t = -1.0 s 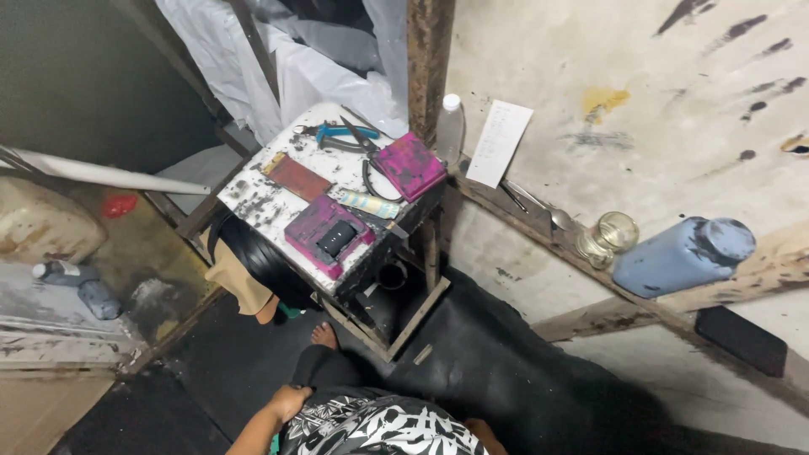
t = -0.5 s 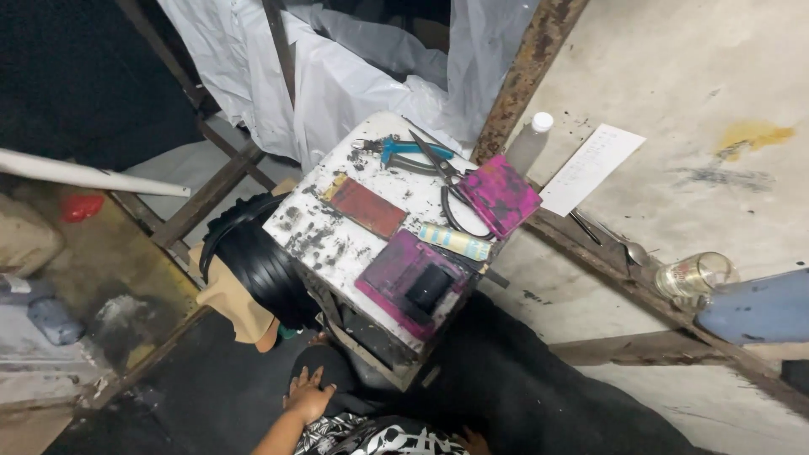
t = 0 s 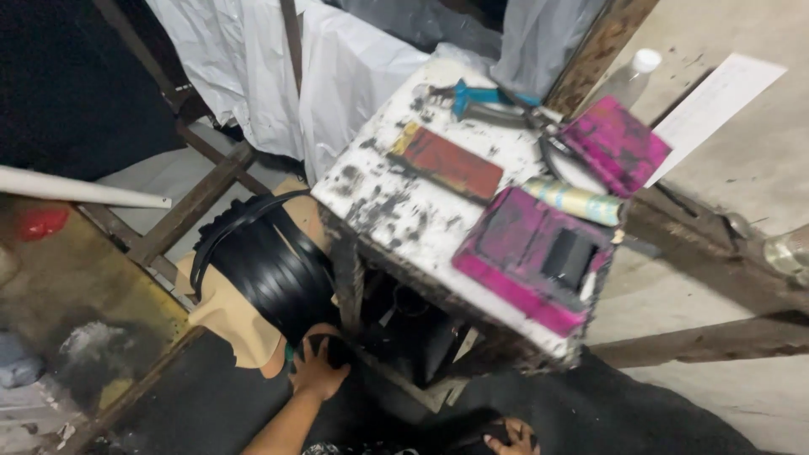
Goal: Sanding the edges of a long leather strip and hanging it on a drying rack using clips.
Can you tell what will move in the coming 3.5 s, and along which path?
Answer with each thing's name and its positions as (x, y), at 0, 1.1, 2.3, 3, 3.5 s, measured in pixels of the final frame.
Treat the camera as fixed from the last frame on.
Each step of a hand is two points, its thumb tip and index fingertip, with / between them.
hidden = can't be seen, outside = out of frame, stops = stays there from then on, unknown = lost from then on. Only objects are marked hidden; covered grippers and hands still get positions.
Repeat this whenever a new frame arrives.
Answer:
long black leather strip: (234, 217) (234, 217) (229, 171) (253, 215) (237, 223)
left hand: (349, 362)/(324, 339) (279, 280)/(260, 266) (196, 199)/(194, 203) (224, 281)/(220, 280) (204, 269)/(205, 272)
right hand: (484, 435)/(505, 419) (463, 409)/(494, 407) (492, 300)/(501, 306) (492, 297)/(500, 304) (445, 396)/(448, 384)

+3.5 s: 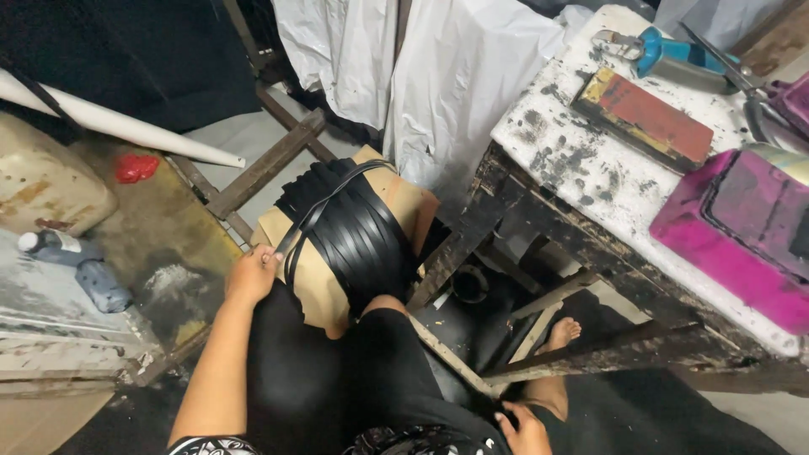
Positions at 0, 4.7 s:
right hand: (500, 413)/(503, 401) (805, 29)/(782, 3)

